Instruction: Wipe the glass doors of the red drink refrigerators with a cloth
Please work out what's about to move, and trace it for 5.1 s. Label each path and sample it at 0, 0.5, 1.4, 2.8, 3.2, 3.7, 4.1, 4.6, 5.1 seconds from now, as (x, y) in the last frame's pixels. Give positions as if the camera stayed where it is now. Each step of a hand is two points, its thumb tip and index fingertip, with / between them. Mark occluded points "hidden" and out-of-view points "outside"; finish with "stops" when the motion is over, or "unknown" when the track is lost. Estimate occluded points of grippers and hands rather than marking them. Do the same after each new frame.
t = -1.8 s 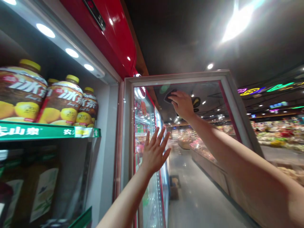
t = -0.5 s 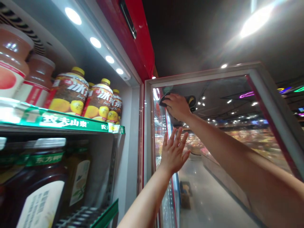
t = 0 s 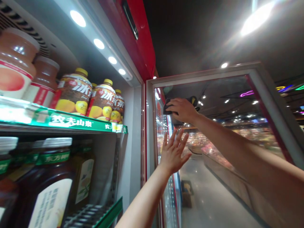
dark gray and yellow cloth: (178, 107) (175, 102) (170, 120) (198, 115) (214, 110) (221, 112) (244, 109) (248, 110) (256, 112)
glass refrigerator door: (215, 172) (215, 171) (223, 175) (232, 184) (230, 183) (225, 177) (222, 170) (217, 166) (214, 162)
left hand: (192, 153)/(189, 134) (191, 155)/(189, 136) (179, 167)/(181, 151) (180, 166)/(182, 150) (193, 160)/(191, 143) (207, 155)/(208, 138) (216, 148)/(218, 130) (220, 147)/(222, 129) (222, 146)/(225, 129)
right hand: (172, 110)/(165, 109) (166, 107)/(160, 107) (161, 127)/(156, 126) (183, 117)/(181, 108) (200, 117)/(198, 106) (212, 117)/(203, 107) (232, 114)/(225, 102) (237, 112)/(231, 99) (246, 116)/(240, 102)

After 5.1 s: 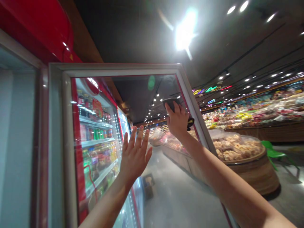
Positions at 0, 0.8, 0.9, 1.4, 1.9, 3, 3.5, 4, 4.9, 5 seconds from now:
dark gray and yellow cloth: (176, 111) (186, 104) (188, 109) (179, 123) (177, 130) (162, 140) (144, 143) (133, 151) (113, 155) (111, 165)
glass refrigerator door: (142, 168) (141, 166) (141, 166) (141, 171) (143, 181) (146, 190) (152, 193) (151, 195) stops
left hand: (152, 147)/(150, 130) (153, 147)/(152, 130) (153, 147)/(152, 130) (152, 148)/(150, 131) (143, 162)/(142, 143) (129, 181)/(126, 161) (117, 197)/(110, 175) (112, 205)/(107, 182) (95, 221)/(96, 198) (95, 222)/(96, 198)
right hand: (170, 114)/(166, 103) (180, 110)/(178, 98) (182, 114)/(180, 102) (175, 127)/(169, 118) (171, 134)/(165, 124) (153, 145)/(149, 133) (134, 152)/(127, 141) (125, 161)/(115, 152) (102, 168)/(89, 161) (99, 178)/(85, 175)

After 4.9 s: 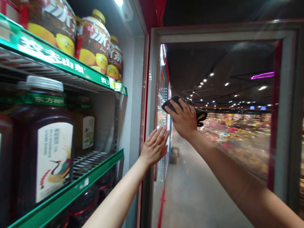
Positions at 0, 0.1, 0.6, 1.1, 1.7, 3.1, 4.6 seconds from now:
dark gray and yellow cloth: (183, 110) (181, 117) (174, 98) (175, 104) (178, 131) (216, 124) (243, 131)
glass refrigerator door: (211, 152) (211, 151) (212, 147) (213, 148) (216, 153) (219, 150) (210, 142)
left hand: (166, 144)/(170, 132) (166, 144)/(170, 132) (165, 145)/(169, 133) (163, 147)/(168, 135) (157, 156)/(165, 145) (176, 146)/(183, 136) (208, 147)/(214, 132)
right hand: (174, 116)/(166, 108) (171, 122)/(164, 116) (162, 103)/(156, 94) (163, 110)/(157, 106) (166, 137)/(159, 134) (200, 128)/(192, 120) (233, 131)/(229, 119)

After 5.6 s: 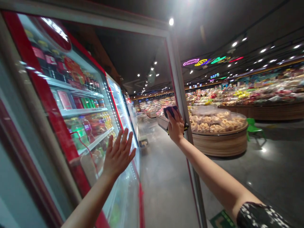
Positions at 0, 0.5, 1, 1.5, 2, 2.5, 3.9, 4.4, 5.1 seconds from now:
dark gray and yellow cloth: (173, 117) (179, 119) (177, 130) (170, 132) (160, 135) (155, 140) (141, 154) (135, 150) (114, 155)
glass refrigerator door: (133, 133) (137, 129) (137, 130) (133, 134) (136, 138) (138, 142) (138, 149) (142, 150) (144, 150)
left hand: (136, 147)/(134, 133) (136, 146)/(135, 132) (136, 146)/(135, 132) (136, 147)/(134, 133) (135, 149)/(133, 134) (133, 152)/(130, 136) (120, 174)/(110, 151) (104, 190)/(86, 167) (91, 206)/(73, 181)
right hand: (172, 122)/(167, 111) (176, 123)/(172, 111) (173, 135)/(170, 124) (166, 138)/(161, 130) (157, 140)/(149, 135) (152, 143)/(142, 141) (136, 158)/(123, 157) (127, 156)/(112, 157) (107, 167)/(90, 166)

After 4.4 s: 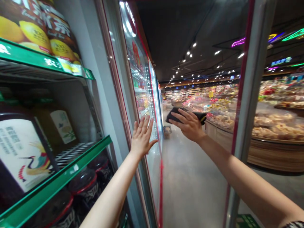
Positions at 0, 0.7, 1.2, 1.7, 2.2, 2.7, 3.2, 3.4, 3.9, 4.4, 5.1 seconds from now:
dark gray and yellow cloth: (186, 117) (170, 116) (160, 126) (158, 131) (161, 142) (164, 144) (169, 136) (185, 130) (196, 133) (194, 127) (201, 133)
glass refrigerator door: (188, 120) (189, 121) (190, 121) (190, 120) (190, 120) (192, 120) (193, 119) (192, 119) (190, 121) (181, 117) (188, 106)
left hand: (158, 139)/(153, 119) (149, 146)/(145, 125) (147, 147)/(137, 130) (144, 153)/(134, 137) (142, 155)/(136, 139) (144, 151)/(137, 136) (146, 146)/(138, 135) (145, 146)/(136, 135) (167, 149)/(167, 136) (200, 140)/(201, 124) (209, 139)/(217, 128)
right hand: (178, 120)/(168, 118) (164, 124)/(154, 119) (153, 133)/(144, 130) (147, 139)/(140, 136) (150, 150)/(142, 148) (154, 147)/(147, 142) (162, 140)/(153, 135) (175, 136)/(168, 127) (186, 136)/(186, 124) (217, 135)/(213, 125) (243, 133)/(238, 125)

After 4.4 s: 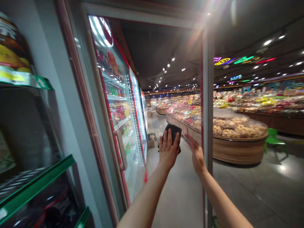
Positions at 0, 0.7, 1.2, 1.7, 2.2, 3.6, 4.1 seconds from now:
dark gray and yellow cloth: (171, 137) (178, 143) (185, 145) (189, 145) (194, 151) (194, 158) (189, 158)
glass refrigerator door: (159, 128) (165, 117) (173, 119) (169, 119) (169, 119) (166, 118) (167, 121)
left hand: (177, 149)/(177, 134) (185, 148)/(190, 137) (190, 148)/(193, 138) (195, 148)/(196, 139) (199, 156)/(205, 147) (195, 162)/(201, 152) (190, 164)/(197, 154)
right hand: (191, 144)/(187, 134) (212, 139)/(207, 133) (217, 135)/(227, 124) (215, 131)/(214, 122) (219, 128)/(210, 122) (216, 128)/(207, 122) (216, 128)/(208, 123)

